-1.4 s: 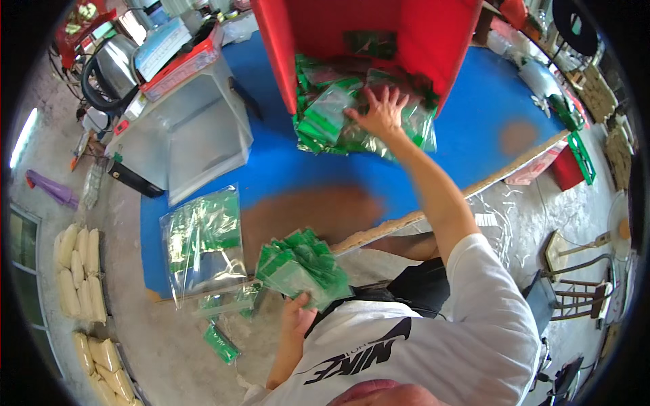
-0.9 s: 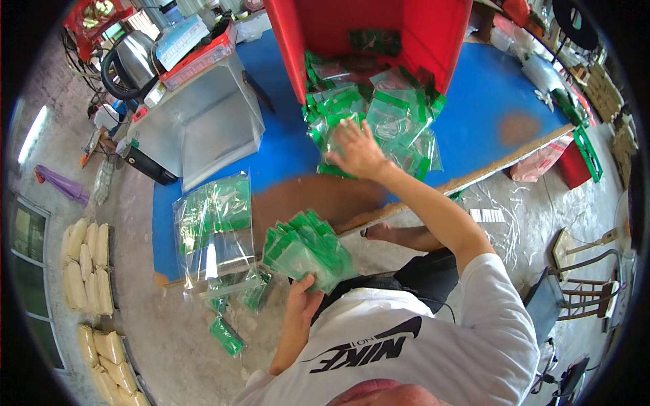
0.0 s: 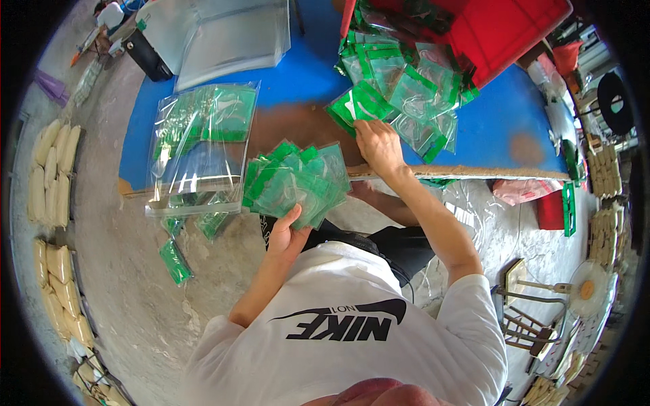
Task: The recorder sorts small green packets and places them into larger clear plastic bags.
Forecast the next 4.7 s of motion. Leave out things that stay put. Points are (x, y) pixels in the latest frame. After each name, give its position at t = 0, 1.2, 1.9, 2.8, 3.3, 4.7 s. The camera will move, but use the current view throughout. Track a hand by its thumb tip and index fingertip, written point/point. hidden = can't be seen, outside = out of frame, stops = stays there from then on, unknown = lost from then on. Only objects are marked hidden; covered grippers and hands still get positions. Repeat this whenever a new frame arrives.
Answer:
stack of small green packets: (298, 184) (291, 195) (304, 191) (284, 185) (295, 187) (310, 189)
left hand: (296, 206)/(298, 190) (281, 217)/(287, 198) (294, 215)/(297, 195) (281, 214)/(285, 194) (283, 211)/(286, 194) (317, 215)/(315, 197)
right hand: (358, 134)/(359, 125) (329, 148)/(328, 128) (344, 175)/(350, 174) (321, 155)/(327, 151) (341, 148)/(338, 152) (368, 182)/(361, 166)

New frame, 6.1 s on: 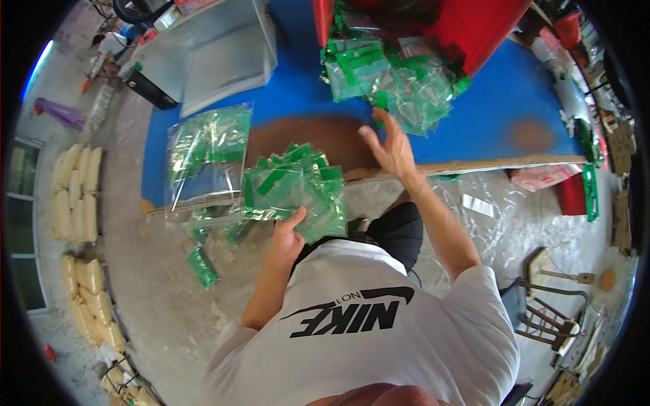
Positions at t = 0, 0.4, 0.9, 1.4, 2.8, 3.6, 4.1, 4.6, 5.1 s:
stack of small green packets: (296, 191) (300, 138) (302, 122) (305, 130) (308, 155) (314, 197) (324, 141) (304, 194) (256, 153)
large clear plastic bag with green packets: (208, 164) (208, 164) (208, 164) (208, 164) (208, 164) (208, 164) (215, 164) (236, 149) (267, 150)
left hand: (302, 209)/(299, 193) (305, 173)/(301, 150) (311, 151)/(297, 115) (317, 155)/(299, 114) (319, 185)/(314, 150) (302, 206)/(280, 166) (186, 201)/(186, 188) (240, 164)/(235, 158) (329, 152)/(312, 128)
right hand: (368, 127)/(380, 108) (323, 172)/(342, 96) (320, 149)/(337, 102) (316, 158)/(329, 106) (328, 188)/(335, 144) (324, 212)/(331, 160) (331, 163)/(351, 118) (315, 194)/(303, 169) (279, 151)/(272, 138)

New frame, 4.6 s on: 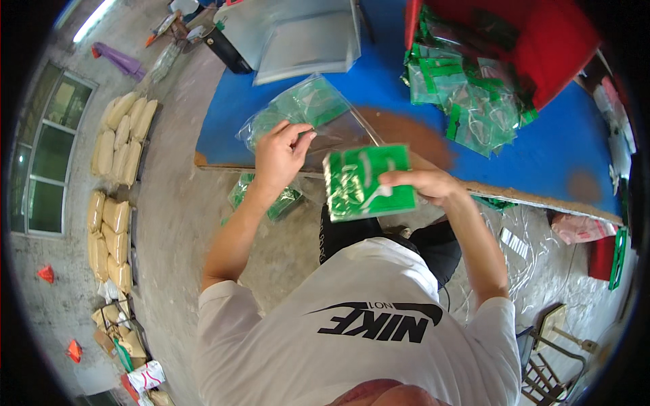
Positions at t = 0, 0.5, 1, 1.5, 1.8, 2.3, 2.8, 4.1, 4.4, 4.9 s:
stack of small green packets: (370, 182) (328, 133) (341, 131) (339, 140) (334, 142) (340, 144) (347, 138) hidden hidden hidden
large clear plastic bag with green packets: (310, 124) (338, 132) (353, 142) (358, 140) (359, 146) (366, 152) (373, 149) (378, 141) (328, 138) (289, 120)
left hand: (313, 138)/(309, 131) (403, 147)/(391, 120) (295, 120)/(297, 106) (298, 126)/(298, 106) (317, 153)/(308, 111) (328, 167)/(318, 115) (331, 158)/(321, 111) (381, 149)/(389, 114) (312, 147)/(331, 117) (380, 195)/(385, 206)
right hand: (382, 183)/(373, 158) (352, 136)/(346, 123) (347, 114)/(374, 112) (347, 139)/(373, 126) (354, 157)/(372, 121) (354, 163)/(360, 161) (369, 178)/(365, 170) (469, 114)/(485, 87) (447, 120)/(469, 97) (428, 176)/(435, 153)

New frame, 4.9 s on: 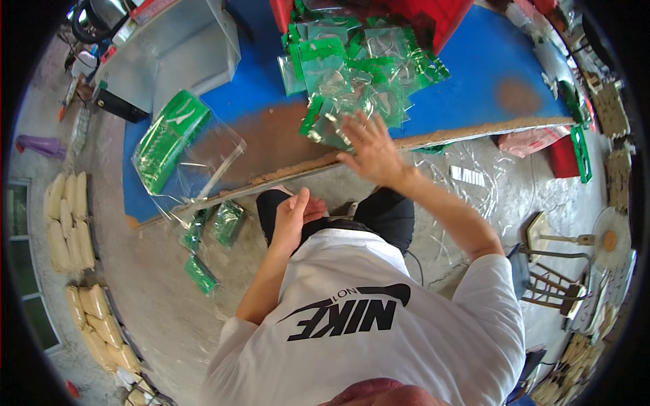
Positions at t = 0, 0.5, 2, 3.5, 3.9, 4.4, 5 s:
stack of small green packets: hidden (283, 161) (251, 204) (283, 183) (300, 173) (313, 169) (302, 172)
left hand: (304, 190)/(315, 197) (289, 186)/(294, 179) (259, 222)/(255, 207) (289, 204)/(289, 193) (309, 193)/(307, 181) (313, 190)/(314, 176) (303, 198)/(302, 180)
right hand: (345, 152)/(345, 127) (318, 174)/(311, 151) (304, 170)/(292, 145) (385, 122)/(387, 100) (338, 174)/(330, 157) (378, 136)/(376, 115) (350, 173)/(351, 149)

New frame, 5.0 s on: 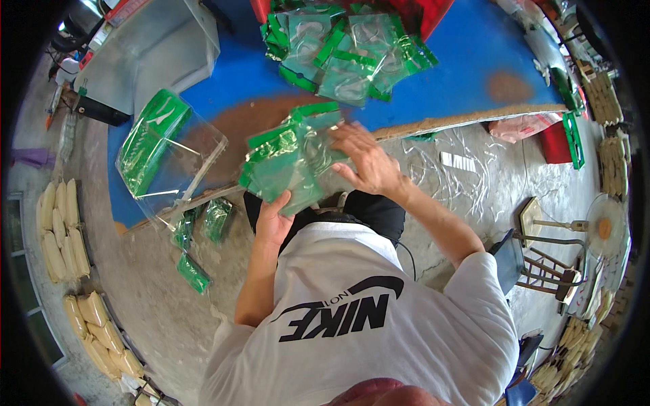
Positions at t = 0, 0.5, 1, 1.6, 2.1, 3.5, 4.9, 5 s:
stack of small green packets: (285, 166) (286, 167) (286, 161) (277, 175) (258, 173) (250, 175) (268, 180) (273, 176)
left hand: (287, 193)/(286, 174) (288, 188)/(286, 172) (286, 187)/(290, 171) (276, 199)/(283, 180) (267, 197)/(268, 179) (258, 203)/(256, 183) (266, 209)/(266, 188) (272, 207)/(275, 186)
right hand: (335, 165)/(335, 140) (317, 160)/(320, 155) (335, 97)/(339, 78) (311, 91)/(321, 66) (280, 147)/(274, 137) (268, 150)/(273, 148) (307, 141)/(310, 126) (359, 78)/(375, 63)

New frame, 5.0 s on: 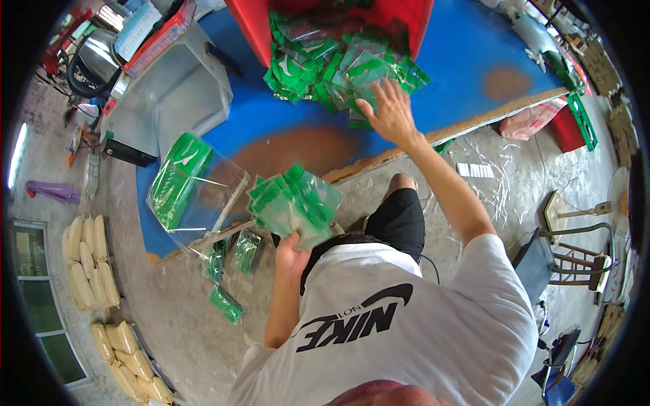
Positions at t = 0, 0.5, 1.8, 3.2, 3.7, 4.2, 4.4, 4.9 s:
stack of small green packets: (294, 206) (297, 203) (304, 202) (297, 204) (291, 202) (289, 207) (287, 208) (278, 155)
left hand: (294, 235)/(296, 216) (298, 231)/(304, 208) (305, 233)/(312, 215) (296, 238)/(300, 217) (294, 235)/(296, 214) (290, 237)/(293, 215) (295, 236)/(295, 214) (290, 187)/(262, 150)
right hand: (358, 106)/(371, 89) (346, 96)/(358, 83) (352, 129)/(350, 116) (331, 135)/(337, 114) (326, 129)/(325, 118) (309, 165)/(308, 174) (290, 170)/(297, 151) (301, 180)/(286, 132)

